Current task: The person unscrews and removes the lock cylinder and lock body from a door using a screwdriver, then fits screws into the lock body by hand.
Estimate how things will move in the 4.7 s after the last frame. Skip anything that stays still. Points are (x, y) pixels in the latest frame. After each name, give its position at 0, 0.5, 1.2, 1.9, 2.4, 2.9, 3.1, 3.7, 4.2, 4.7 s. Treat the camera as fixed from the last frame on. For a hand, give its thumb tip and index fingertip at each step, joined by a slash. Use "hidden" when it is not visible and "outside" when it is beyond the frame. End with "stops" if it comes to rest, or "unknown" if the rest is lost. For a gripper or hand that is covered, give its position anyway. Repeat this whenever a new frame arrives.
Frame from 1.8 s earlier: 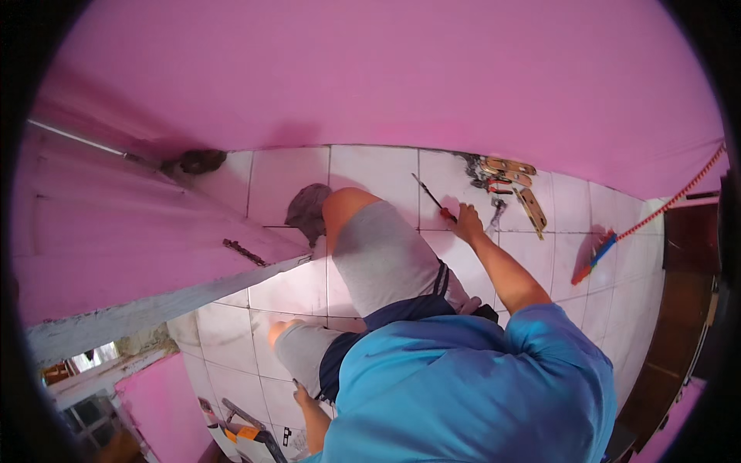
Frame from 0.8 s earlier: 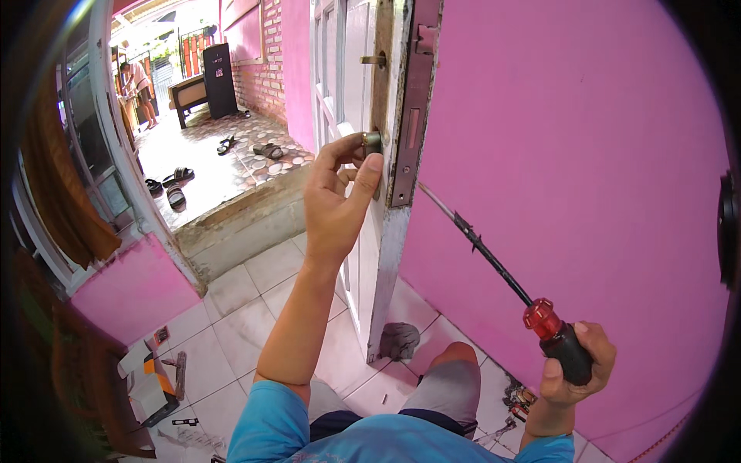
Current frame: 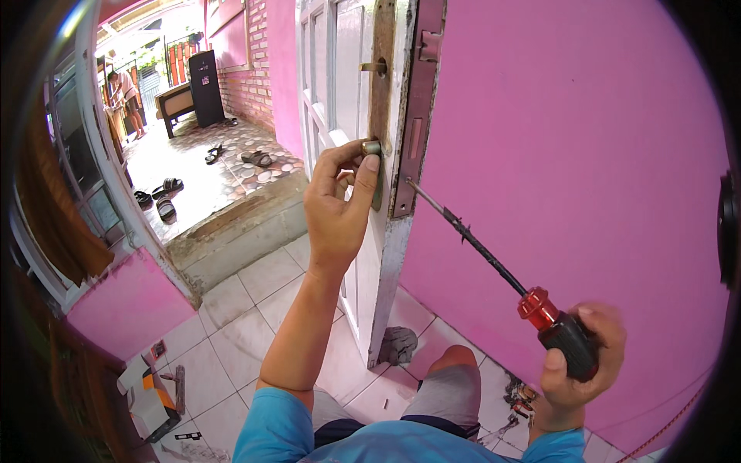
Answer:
screwdriver with red and black handle: (523, 294) (524, 295) (534, 292) (548, 280) (532, 292) (532, 295) (536, 290) (533, 292) (525, 299) (515, 302)
pink and white panelled door: (359, 179) (353, 170) (350, 149) (354, 143) (348, 140) (349, 139) (352, 139) (350, 135) stops
silver lock cylinder: (370, 148) (382, 148) (392, 149) (390, 152) (384, 151) (385, 154) (384, 153) (378, 154) (379, 151) (374, 156)
right hand: (545, 352)/(590, 316) (541, 385)/(592, 361) (573, 417)/(642, 353) (598, 386)/(664, 305) (561, 401)/(622, 358) (571, 403)/(646, 342) (591, 385)/(640, 336) (587, 384)/(630, 320) (548, 402)/(615, 344) (543, 438)/(631, 369)

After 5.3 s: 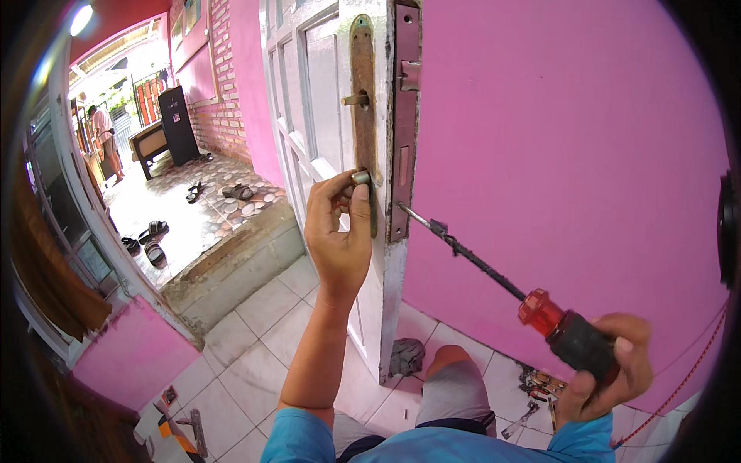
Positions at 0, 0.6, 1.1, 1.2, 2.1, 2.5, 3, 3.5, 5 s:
screwdriver with red and black handle: (523, 299) (524, 297) (530, 292) (523, 300) (560, 255) (487, 289) (439, 295) (358, 206) (267, 215)
pink and white panelled door: (336, 164) (332, 165) (337, 172) (337, 172) (357, 189) (367, 200) (355, 218) (302, 186) (256, 195)
silver lock cylinder: (361, 177) (360, 176) (364, 184) (360, 183) (344, 186) (339, 192) (345, 184) (273, 211) (215, 267)
long metal screw: (399, 204) (398, 204) (401, 206) (399, 206) (376, 210) hidden hidden hidden hidden
left hand: (362, 191)/(355, 175) (358, 192)/(349, 174) (397, 222)/(350, 181) (393, 218)/(348, 180) (377, 219)/(331, 192) (373, 209)/(317, 188) (333, 224)/(280, 202) (270, 253)/(242, 227) (219, 318)/(195, 269)
right hand: (588, 417)/(630, 336) (560, 409)/(629, 331) (602, 384)/(645, 302) (588, 390)/(627, 323) (605, 282)/(588, 274) (487, 322)/(476, 301) (420, 322)/(426, 316) (333, 236)/(331, 237) (270, 234)/(268, 242)

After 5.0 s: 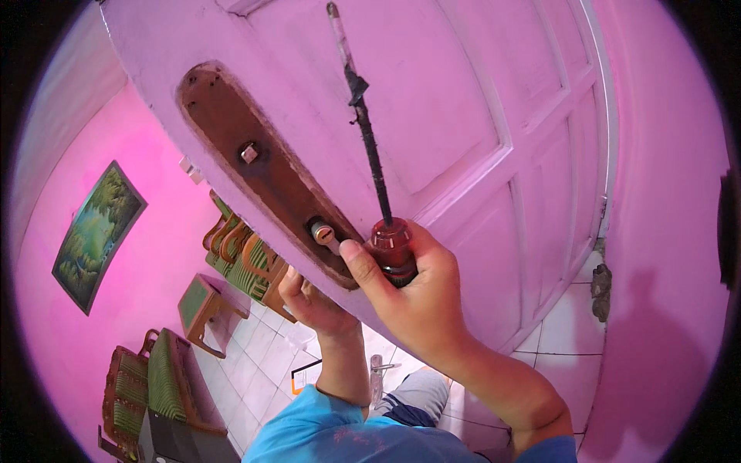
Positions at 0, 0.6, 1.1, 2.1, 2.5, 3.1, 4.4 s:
screwdriver with red and black handle: (388, 220) (415, 219) (517, 338) (534, 399) stops
pink and white panelled door: (446, 174) (461, 185) (460, 206) (439, 190) (427, 189) stops
silver lock cylinder: (325, 236) (334, 226) (320, 219) (316, 203) (324, 190) (329, 189) (331, 187)
left hand: (287, 276)/(305, 229) (290, 265)/(311, 221) (308, 258)/(281, 229) (322, 221)/(305, 204) (332, 201)/(320, 190) (336, 202)/(323, 189) (336, 200)/(328, 189)
right hand: (351, 249)/(371, 250) (361, 251)/(375, 250) (489, 345)/(497, 343) (522, 407)/(529, 407) stops

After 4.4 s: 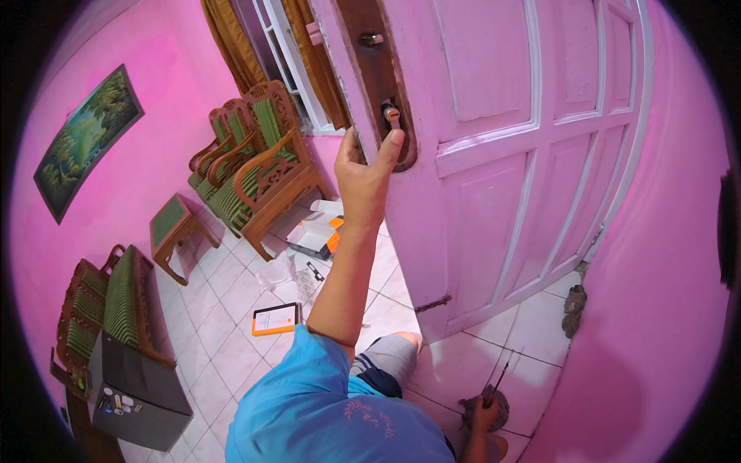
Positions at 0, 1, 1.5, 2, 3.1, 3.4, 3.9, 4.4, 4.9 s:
screwdriver with red and black handle: (494, 388) (503, 153) (490, 121) (558, 196) (525, 367) (533, 361) (543, 327) (561, 321) (566, 351)
pink and white panelled door: (486, 150) (497, 144) (530, 121) (520, 128) (523, 157) (512, 160) (465, 157) (452, 160) (460, 164)
silver lock cylinder: (393, 117) (405, 122) (433, 120) (470, 157) (482, 311) (495, 310) (504, 298) (520, 301) (524, 325)
left hand: (399, 131)/(383, 120) (416, 144)/(392, 127) (432, 152)/(410, 132) (415, 147)/(409, 131) (407, 126)/(431, 111) (382, 138)/(420, 122) (332, 180)/(367, 117) (319, 188)/(345, 124) (332, 180)/(355, 121)
right hand: (481, 397)/(487, 398) (439, 172)/(468, 155) (436, 132)/(454, 136) (492, 177)/(506, 194) (493, 333)/(499, 349) (504, 328)/(508, 341) (514, 311)/(523, 321) (530, 313)/(538, 320) (534, 339)/(544, 348)

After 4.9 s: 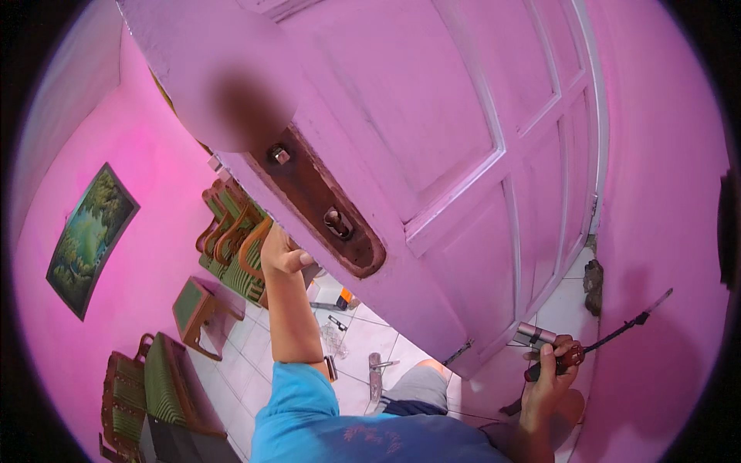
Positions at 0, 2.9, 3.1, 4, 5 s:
screwdriver with red and black handle: (585, 350) hidden (559, 343) (504, 407) (496, 403)
pink and white panelled door: (440, 191) hidden (452, 354) (454, 344) (454, 344)
silver lock cylinder: (535, 337) hidden (558, 326) (484, 419) (482, 413)
short metal pin: hidden (426, 454) (426, 454) (440, 444) (457, 424)

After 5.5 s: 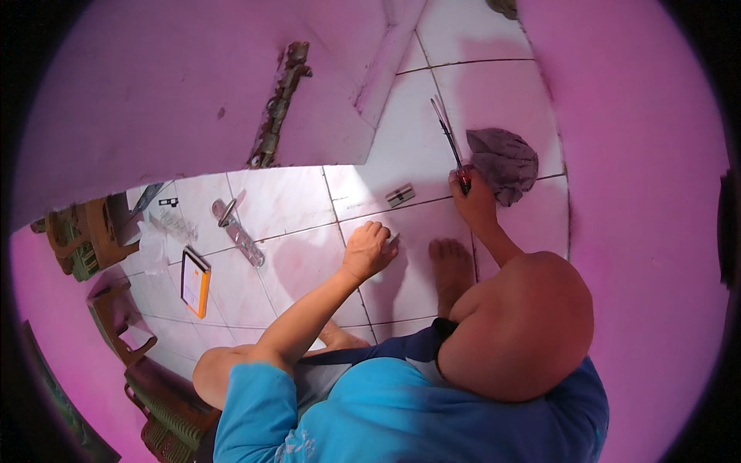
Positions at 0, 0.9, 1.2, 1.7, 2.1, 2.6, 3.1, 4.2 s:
screwdriver with red and black handle: (460, 166) (453, 188) (467, 226) stops
silver lock cylinder: (399, 196) (397, 190) (419, 201) hidden hidden hidden hidden hidden
left hand: (394, 242)/(386, 239) (392, 207)/(387, 187) (412, 215)/(413, 187) unknown
right hand: (450, 178)/(461, 181) (454, 199)/(465, 187) (443, 184)/(449, 160) unknown

